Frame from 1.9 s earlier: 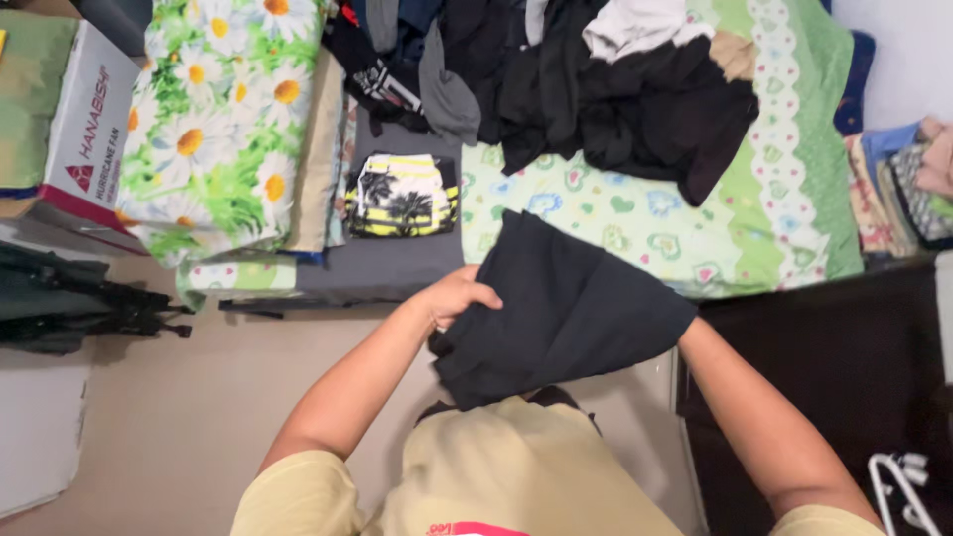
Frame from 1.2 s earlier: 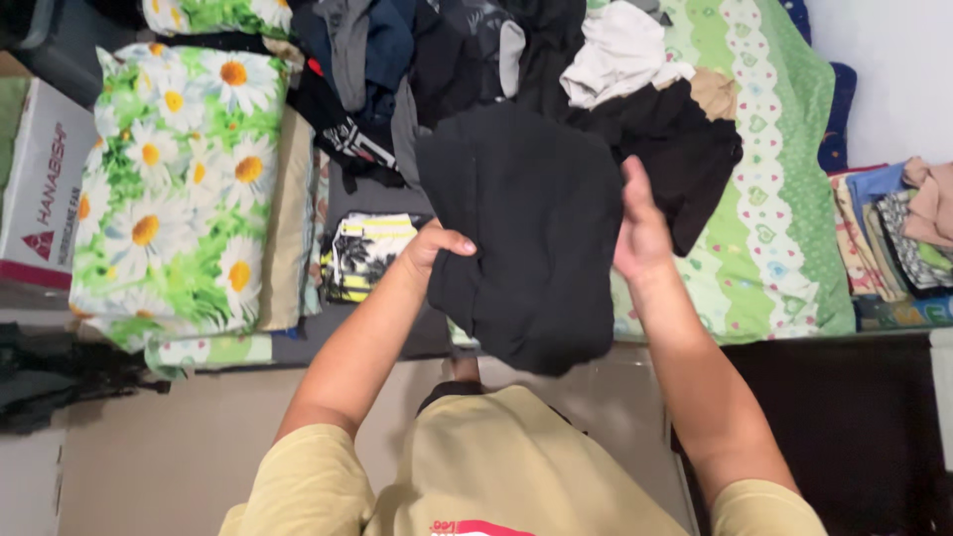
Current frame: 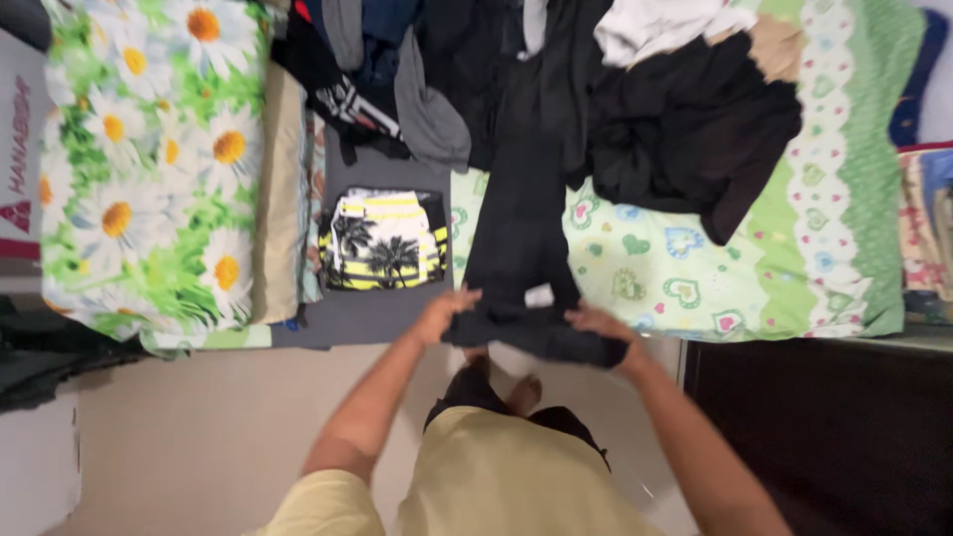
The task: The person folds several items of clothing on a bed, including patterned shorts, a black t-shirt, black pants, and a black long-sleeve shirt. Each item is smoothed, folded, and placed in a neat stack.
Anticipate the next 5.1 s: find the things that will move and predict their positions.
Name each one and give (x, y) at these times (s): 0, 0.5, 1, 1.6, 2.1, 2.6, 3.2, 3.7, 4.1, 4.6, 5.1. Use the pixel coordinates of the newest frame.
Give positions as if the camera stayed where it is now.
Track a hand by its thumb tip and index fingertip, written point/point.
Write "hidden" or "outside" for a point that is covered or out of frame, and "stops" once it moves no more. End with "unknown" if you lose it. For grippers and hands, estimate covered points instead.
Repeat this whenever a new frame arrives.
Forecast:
black pants: (524, 283) (522, 257) (519, 220) (517, 221) (511, 245) (506, 228) (507, 236) (518, 249) (521, 254) (523, 326) (473, 380)
left hand: (476, 310)/(490, 292) (473, 280)/(473, 274) (486, 260)/(476, 259) (488, 259)/(481, 253) (486, 275)/(478, 273) (494, 264)/(476, 239) (511, 225)/(510, 200) (516, 212)/(502, 195) (510, 231)/(510, 223) (485, 300)/(490, 295) (410, 376)/(431, 364)
right hand: (580, 345)/(574, 326) (581, 268)/(591, 250) (559, 246)/(563, 246) (548, 257)/(558, 247) (542, 264)/(550, 261) (532, 262)/(545, 241) (511, 217)/(515, 192) (583, 300)/(570, 296) (556, 298)/(567, 285) (594, 328)/(581, 314) (579, 359)/(535, 347)

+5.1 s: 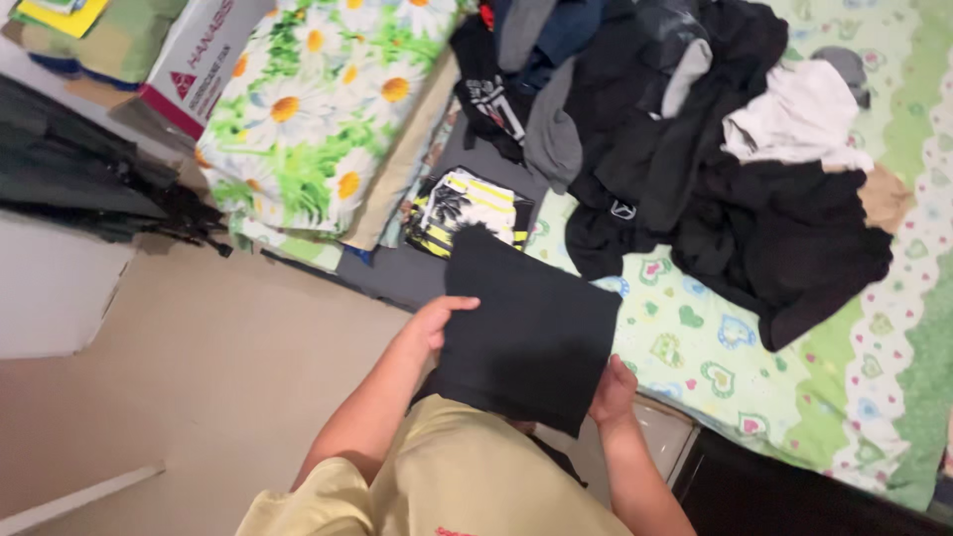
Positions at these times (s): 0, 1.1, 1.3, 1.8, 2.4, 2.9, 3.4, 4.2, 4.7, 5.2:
black pants: (521, 331) (281, 95) (279, 94) (299, 91) stops
black long-sleeve shirt: (663, 141) (663, 141) (663, 141) (663, 141) (663, 141) (663, 141) (660, 157) (652, 164) (623, 173) (623, 173)
left hand: (475, 301)/(492, 303) (279, 165)/(284, 162) (281, 159)/(287, 159) (361, 192)/(368, 199) (473, 202)/(475, 201) (554, 264)/(554, 262) (569, 260)/(569, 258) (600, 254)/(614, 232) (543, 265)/(541, 240) (413, 252)/(400, 243)
right hand: (617, 353)/(580, 332) (330, 78)/(345, 59) (332, 75)/(350, 54) (439, 150)/(448, 142) (582, 264)/(587, 260) (645, 223)/(661, 223) (659, 205)/(655, 206) (600, 307)/(597, 320) (634, 288)/(644, 277) (547, 229)/(544, 225)

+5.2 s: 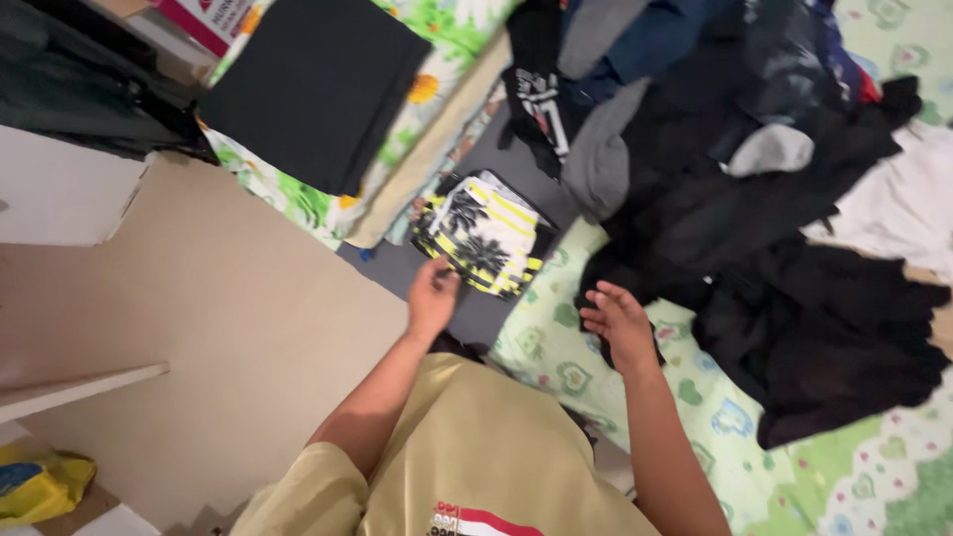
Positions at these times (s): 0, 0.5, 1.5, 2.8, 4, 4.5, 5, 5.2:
black pants: (316, 86) (316, 63) (315, 56) (539, 216) stops
stack of pillows with daisy-print top: (402, 119) (402, 119) (402, 119) (402, 119) (387, 69) outside outside outside
left hand: (455, 273)/(443, 257) (266, 101)/(281, 102) (283, 93)/(305, 77) (359, 156)/(358, 150) (327, 127)/(285, 108) (323, 115)/(262, 40) unknown
right hand: (602, 297)/(599, 286) (393, 148)/(406, 141) (346, 65)/(359, 55) (471, 247)/(462, 252) (428, 113)/(426, 118) (462, 60)/(461, 47) outside outside

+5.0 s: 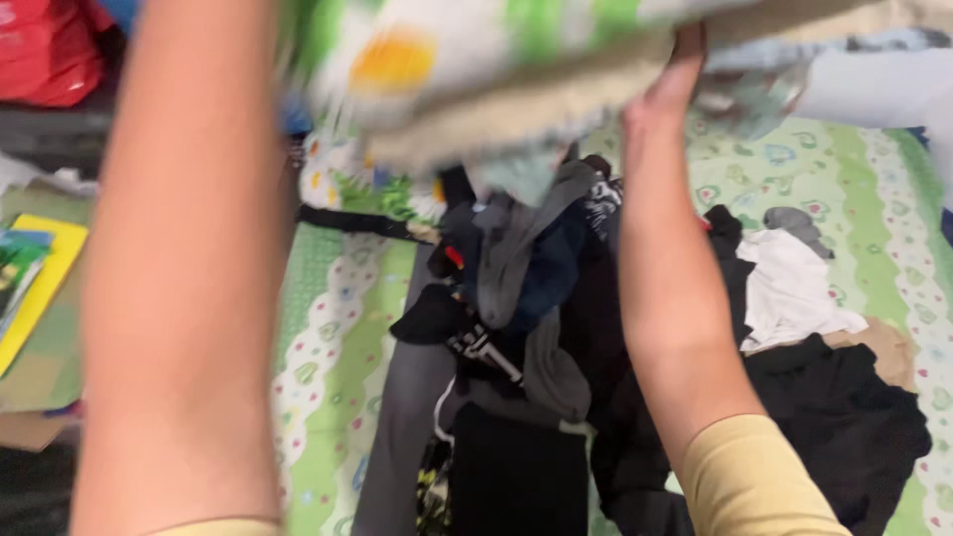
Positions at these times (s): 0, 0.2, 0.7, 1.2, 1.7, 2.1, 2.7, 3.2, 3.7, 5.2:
black pants: (518, 473) (518, 473) (518, 473) (499, 486) (493, 477) (507, 475) (354, 478) (303, 472) (329, 472) (329, 472)
stack of pillows with daisy-print top: (521, 60) (684, 86) (661, 205) stops
left hand: (494, 111)/(475, 4) (602, 119)/(585, 76) (497, 421)/(493, 411) (446, 523)/(433, 513) (460, 513)/(430, 509) (467, 514)/(455, 513) outside/(333, 515) outside outside (412, 521)/(395, 504)
right hand: (668, 37)/(644, 25) (713, 109)/(688, 110) (628, 440)/(622, 435) (543, 498)/(550, 488) (539, 488)/(545, 480) (527, 486)/(526, 461) (380, 458)/(366, 437) (359, 474)/(362, 452) (409, 521)/(408, 498) (591, 528)/(600, 510)

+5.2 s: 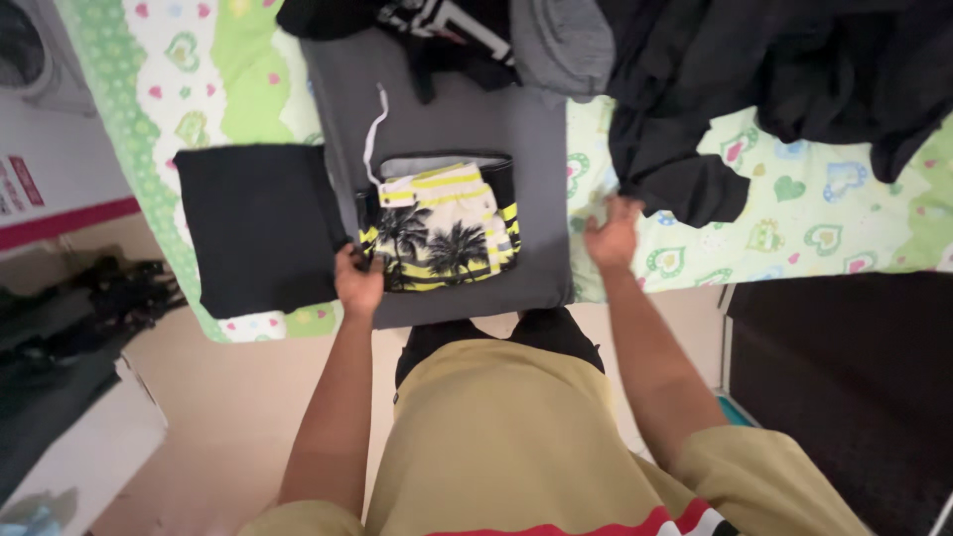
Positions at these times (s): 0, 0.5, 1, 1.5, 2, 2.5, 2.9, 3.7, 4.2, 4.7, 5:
black elastic-waist shorts: (849, 67) (849, 67) (849, 67) (849, 67) outside outside (944, 123) outside outside outside outside
left hand: (380, 257)/(353, 244) (514, 229)/(508, 213) (619, 233)/(616, 212) (654, 258)/(650, 248) (775, 255)/(770, 244) (794, 245)/(795, 229) outside outside unknown
right hand: (593, 217)/(605, 195) (636, 190)/(649, 168) (727, 209)/(725, 199) (792, 145)/(786, 136) (880, 33)/outside (913, 72)/(928, 53) outside outside outside outside outside

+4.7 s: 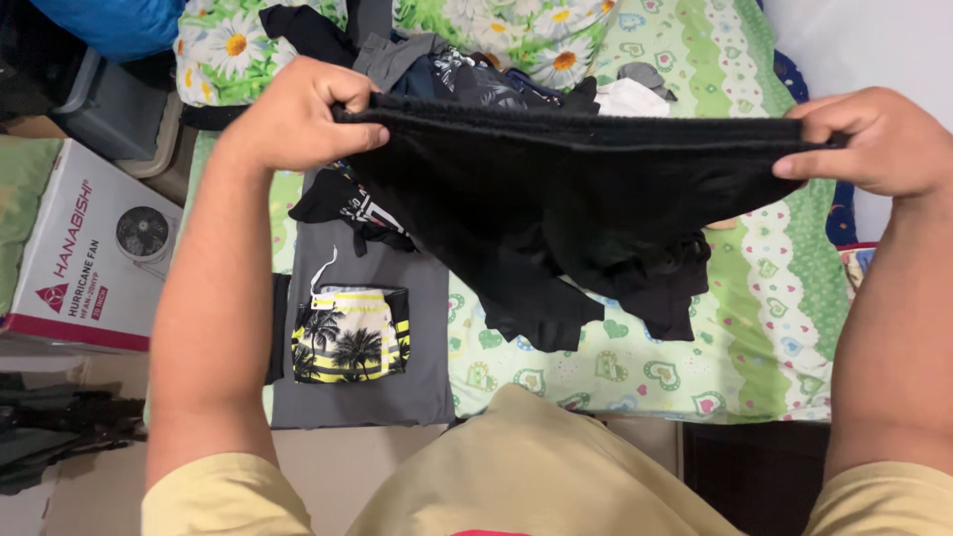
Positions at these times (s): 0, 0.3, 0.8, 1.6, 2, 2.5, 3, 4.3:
black elastic-waist shorts: (573, 186) (572, 195) (552, 211) (579, 260) (561, 198) (531, 201) (522, 197) (510, 187)
left hand: (382, 137)/(331, 119) (415, 122)/(394, 103) (409, 187)/(437, 181) (581, 183)/(586, 174) (520, 119)/(527, 109) (508, 119)/(497, 107) (499, 123)/(482, 115) (456, 111)/(443, 105)
right hand: (773, 167)/(826, 166) (763, 147)/(799, 150) (745, 111)/(747, 79) (609, 147)/(630, 115) (615, 277)/(604, 285) (576, 297)/(564, 300) (539, 297)/(537, 294) (626, 215)/(613, 183)

